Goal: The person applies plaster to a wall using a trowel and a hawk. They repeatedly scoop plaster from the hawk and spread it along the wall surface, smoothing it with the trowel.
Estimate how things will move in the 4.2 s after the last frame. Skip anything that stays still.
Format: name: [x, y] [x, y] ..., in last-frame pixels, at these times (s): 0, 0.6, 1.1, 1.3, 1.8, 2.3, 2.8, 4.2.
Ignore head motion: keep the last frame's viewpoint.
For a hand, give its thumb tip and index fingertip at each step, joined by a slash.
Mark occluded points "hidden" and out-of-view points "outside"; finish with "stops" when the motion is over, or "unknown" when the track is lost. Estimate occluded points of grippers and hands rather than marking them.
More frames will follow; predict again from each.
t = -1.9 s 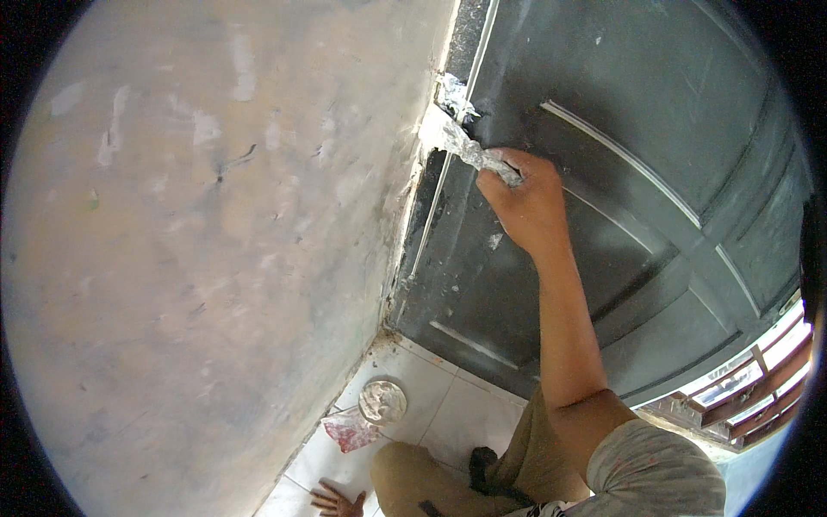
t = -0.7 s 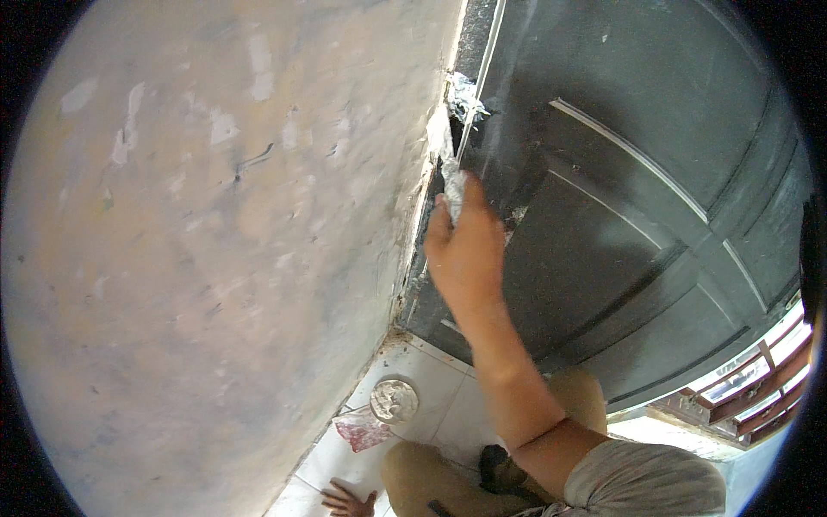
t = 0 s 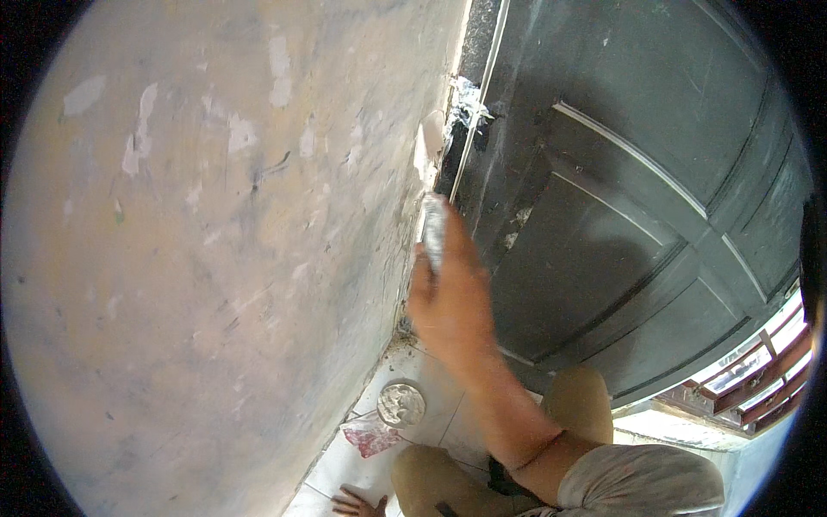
plaster-covered narrow putty knife: [432, 194] [480, 169] [456, 179] [455, 197] [488, 143] [488, 192] [495, 176] [432, 408]
left hand: [393, 494]/[345, 487] [393, 494]/[345, 487] [393, 495]/[344, 488] [395, 495]/[345, 487] [394, 494]/[346, 487] [389, 494]/[344, 486] [391, 497]/[339, 490] [399, 505]/[346, 515]
right hand: [424, 249]/[450, 201] [493, 194]/[497, 173] [465, 211]/[471, 186] [462, 234]/[466, 203] [501, 169]/[505, 147] [502, 233]/[498, 199] [504, 177]/[492, 177] [403, 438]/[398, 419]

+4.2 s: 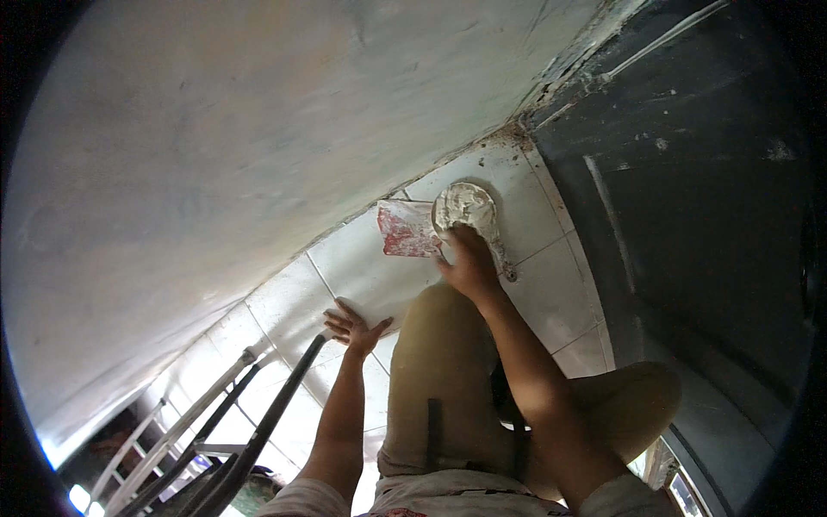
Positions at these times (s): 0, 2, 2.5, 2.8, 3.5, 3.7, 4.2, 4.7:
wide red plastic scraper: [407, 229] hidden hidden hidden hidden outside [576, 99] [621, 115]

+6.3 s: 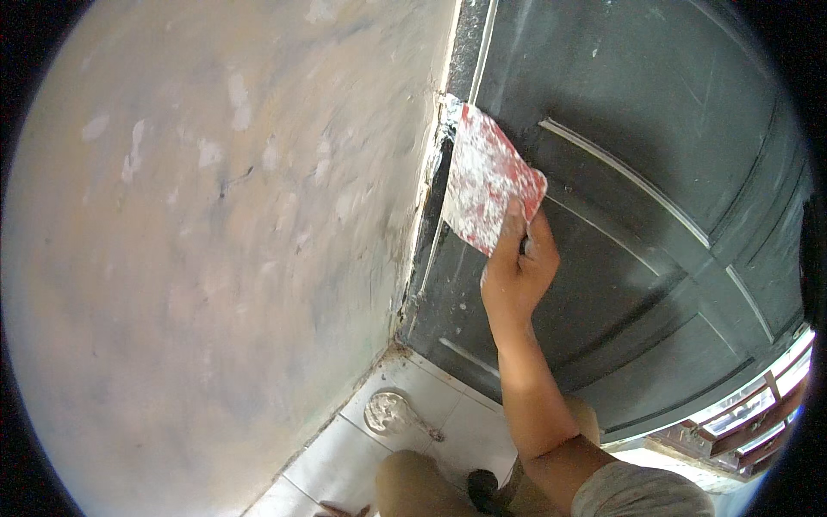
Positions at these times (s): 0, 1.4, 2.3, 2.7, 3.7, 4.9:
wide red plastic scraper: [488, 178] [459, 158] [446, 156] [435, 152] [476, 162] [442, 180]
right hand: [510, 210]/[503, 199] [473, 183]/[474, 170] [441, 186]/[449, 161] [432, 174]/[437, 155] [473, 189]/[480, 172] [438, 213]/[442, 194]

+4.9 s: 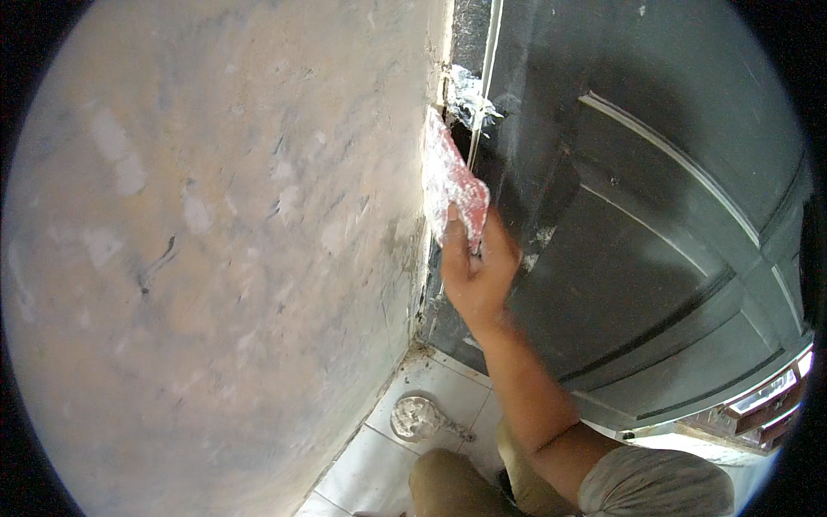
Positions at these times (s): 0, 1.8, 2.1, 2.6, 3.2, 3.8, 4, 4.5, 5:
plaster-covered narrow putty knife: [447, 423] [447, 423] [447, 423] [447, 423] [428, 437] [434, 442] [436, 440] [439, 435] [442, 436]
wide red plastic scraper: [452, 181] [474, 383] [419, 426] [389, 453] [394, 457] [403, 450] [400, 444] [392, 427] [393, 431]
left hand: [400, 514]/[358, 514] outside [388, 478]/[388, 470] [385, 462]/[385, 463] [395, 465]/[393, 464] [405, 462]/[402, 460] [403, 458]/[398, 454] [388, 435]/[386, 436] [378, 432]/[377, 433]
right hand: [452, 222]/[454, 198] [504, 400]/[499, 381] [437, 434]/[433, 424] [456, 434]/[471, 408] [454, 438]/[461, 423] [450, 432]/[462, 420] [449, 428]/[460, 415] [453, 422]/[456, 425] [458, 430]/[455, 434]

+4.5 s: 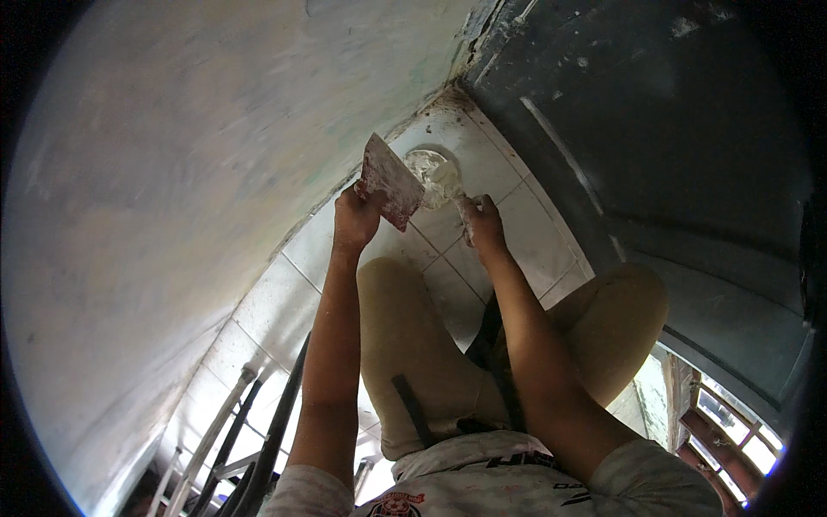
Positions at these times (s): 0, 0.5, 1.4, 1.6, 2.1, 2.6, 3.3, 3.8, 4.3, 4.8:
plaster-covered narrow putty knife: [459, 196] [461, 201] [526, 195] [531, 186] [492, 181] [556, 128] [540, 177] [503, 140] [467, 193] [505, 200]
wide red plastic scraper: [389, 182] [389, 189] [384, 189] [393, 197] [415, 218] [411, 200] [437, 208] [407, 222] [385, 185] [370, 191]
left hand: [381, 192]/[379, 193] [369, 187]/[369, 187] [346, 182]/[352, 180] [355, 186]/[361, 184] [376, 203]/[383, 203] [398, 213]/[407, 190] [405, 228]/[428, 204] [374, 239]/[395, 214] [377, 201]/[376, 199] [361, 206]/[363, 208]
right hand: [465, 200]/[467, 206] [468, 212]/[463, 217] [489, 226]/[488, 245] [487, 222]/[486, 241] [464, 205]/[467, 212] [499, 187]/[508, 196] [482, 208]/[494, 207] [467, 181]/[488, 172] [455, 214]/[471, 195] [490, 215]/[503, 210]

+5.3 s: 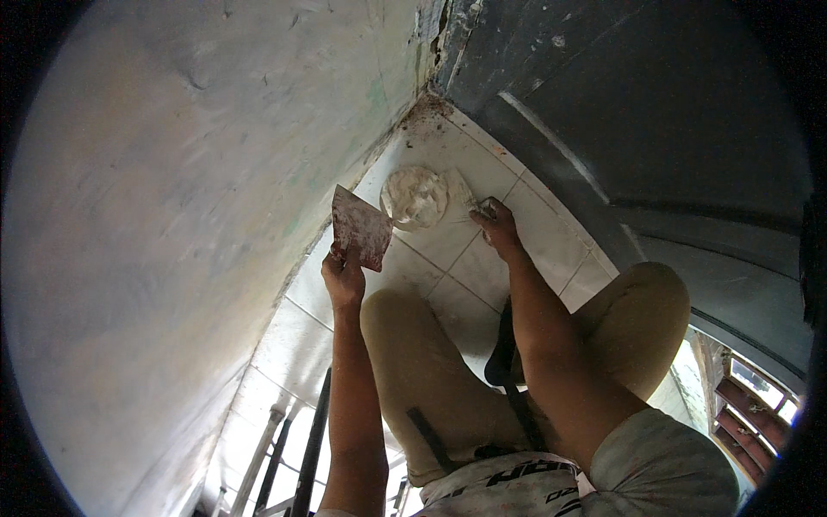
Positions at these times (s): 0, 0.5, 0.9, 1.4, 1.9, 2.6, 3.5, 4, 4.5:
plaster-covered narrow putty knife: [473, 204] [460, 217] [458, 224] [461, 230] [455, 206] [438, 183] [444, 218] [574, 70] hidden
wide red plastic scraper: [360, 229] [359, 237] [359, 239] [355, 236] [361, 237] [365, 251] [369, 260] [352, 261] [352, 261]
left hand: [353, 246]/[355, 245] [354, 256]/[357, 257] [355, 257]/[358, 255] [354, 256]/[355, 254] [357, 253]/[361, 252] [351, 259]/[353, 265] [352, 268]/[350, 256] [320, 299]/[301, 301] [322, 310]/[296, 313]
right hand: [471, 213]/[482, 202] [463, 229]/[470, 223] [459, 244]/[468, 224] [462, 237]/[474, 225] [457, 217]/[469, 202] [444, 186]/[449, 172] [449, 231]/[450, 223] [547, 144]/[563, 97] unknown

